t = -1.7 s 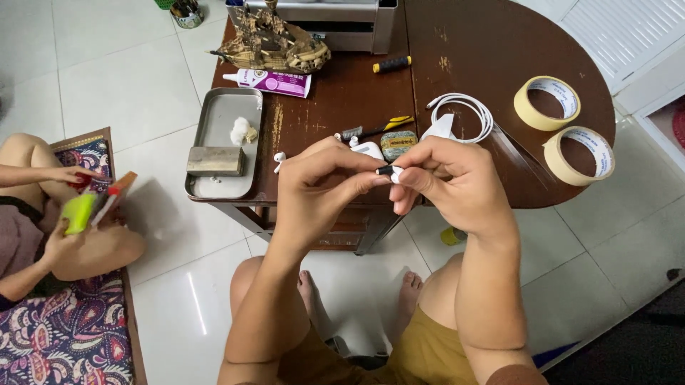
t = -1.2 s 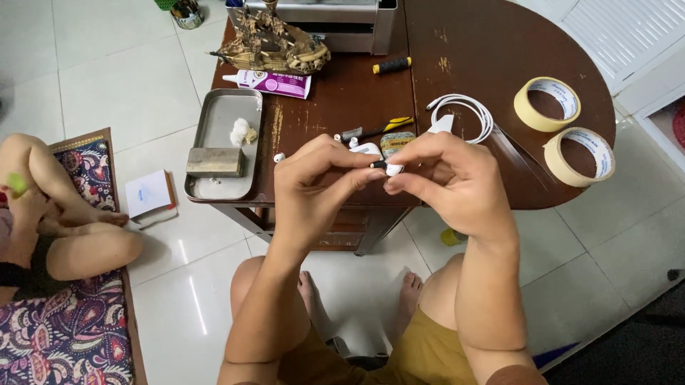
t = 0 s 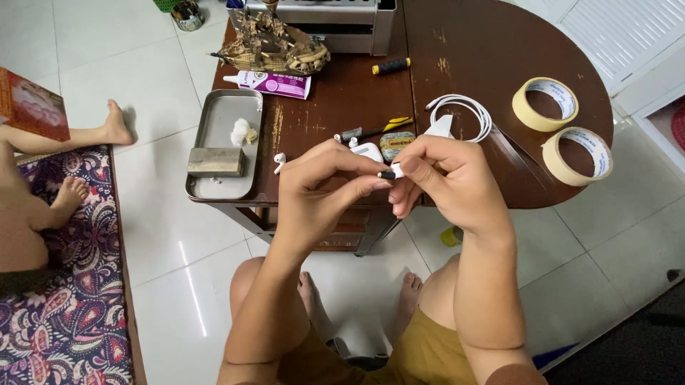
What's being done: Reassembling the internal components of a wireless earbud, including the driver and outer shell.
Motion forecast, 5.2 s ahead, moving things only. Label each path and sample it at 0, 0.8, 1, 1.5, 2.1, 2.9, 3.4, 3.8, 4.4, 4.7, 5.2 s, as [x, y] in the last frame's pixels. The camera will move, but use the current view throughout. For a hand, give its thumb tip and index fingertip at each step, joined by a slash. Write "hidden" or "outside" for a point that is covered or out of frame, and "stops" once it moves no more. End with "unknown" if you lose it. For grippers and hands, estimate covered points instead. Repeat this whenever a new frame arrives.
white earbud with black-wrapped stem: [392, 172] [384, 169] [388, 172] [387, 171] [396, 176] [386, 176] [392, 181] [391, 168] [420, 158] [438, 160] [440, 171]
left hand: [385, 182]/[380, 168] [379, 175]/[373, 160] [380, 176]/[375, 163] [379, 175]/[374, 162] [384, 185]/[382, 173] [379, 180]/[374, 167] [380, 183]/[375, 171] [378, 173]/[376, 162] [383, 176]/[383, 167] [378, 172]/[379, 164] [356, 158]/[357, 150]
right hand: [403, 159]/[395, 173] [394, 175]/[389, 162] [400, 167]/[390, 167] [392, 180]/[390, 159] [404, 168]/[395, 170] [392, 183]/[389, 174] [402, 173]/[396, 187] [402, 168]/[390, 153] [419, 155]/[412, 144] [435, 154]/[419, 148] [425, 165]/[414, 154]

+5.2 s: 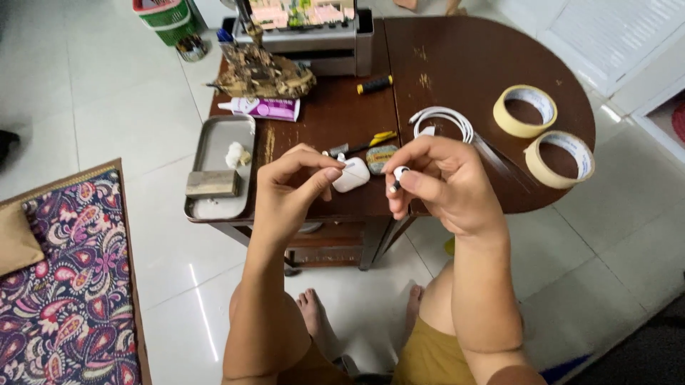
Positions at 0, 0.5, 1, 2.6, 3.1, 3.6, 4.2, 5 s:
white earbud with black-wrapped stem: [399, 176] [396, 165] hidden [288, 166] stops
all-white earbud: [272, 177] [272, 177] [272, 177] [272, 177] [272, 177] [272, 177] [272, 177] [382, 196]
left hand: [341, 172]/[341, 165] [294, 144]/[293, 142] [346, 207]/[345, 197] [326, 241]/[336, 240] [251, 213]/[254, 214] unknown
right hand: [403, 175]/[393, 166] [401, 168]/[391, 151] [391, 145]/[392, 132] [473, 134]/[469, 121] [450, 148]/[450, 133] [470, 129]/[470, 121] [447, 157]/[449, 138] [396, 197]/[393, 180]

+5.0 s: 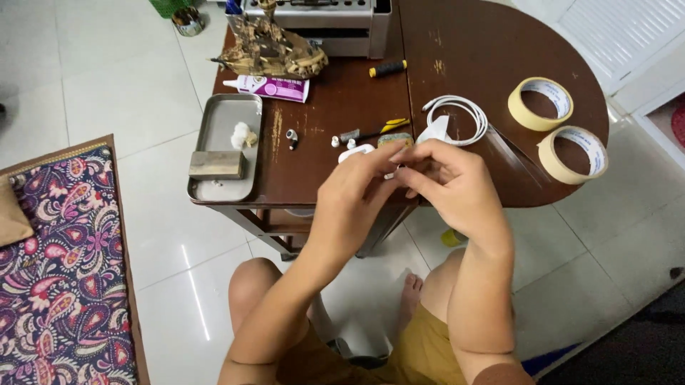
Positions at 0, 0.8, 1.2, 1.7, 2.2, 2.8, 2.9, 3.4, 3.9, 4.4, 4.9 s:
all-white earbud: [392, 173] [402, 164] [398, 162] [396, 160] [394, 167] [389, 161] [386, 163] hidden hidden hidden hidden
white earbud charging case: [354, 154] [354, 154] [354, 154] [354, 154] [354, 154] [354, 154] [354, 154] [354, 154] [358, 170] [363, 164] [462, 261]
left hand: [401, 178]/[401, 145] [395, 172]/[400, 159] [387, 163]/[391, 150] [388, 165]/[389, 153] [388, 171]/[388, 152] [382, 166]/[380, 155] [385, 168]/[381, 156] [302, 153]/[297, 147] [303, 170]/[294, 168] [298, 172]/[287, 168] [293, 174]/[284, 171]
right hand: [403, 176]/[400, 159] [405, 167]/[405, 154] [393, 168]/[397, 152] [396, 166]/[396, 150] [397, 174]/[398, 158] [393, 165]/[390, 149] [389, 167]/[387, 149] [406, 170]/[408, 155] [366, 182]/[358, 151] [373, 185]/[371, 146] [457, 283]/[457, 236]

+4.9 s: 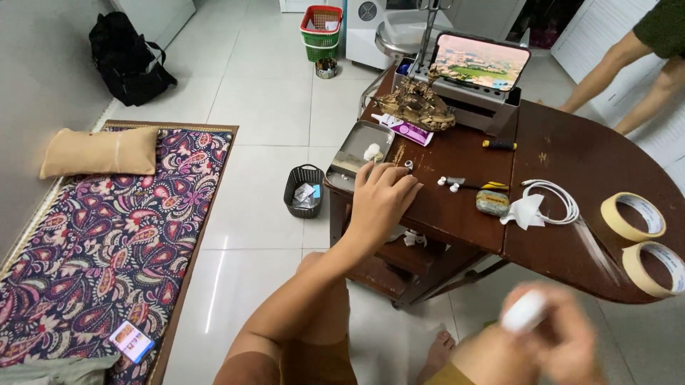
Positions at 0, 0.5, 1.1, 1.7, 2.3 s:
white earbud charging case: [524, 312] [430, 365] outside outside outside
left hand: [417, 185]/[412, 181] [292, 238]/[291, 231] [295, 332]/[297, 351] [284, 336]/[293, 350] outside/[445, 378]
right hand: [510, 334]/[524, 291] [424, 383]/[427, 349] outside outside outside/[450, 370]

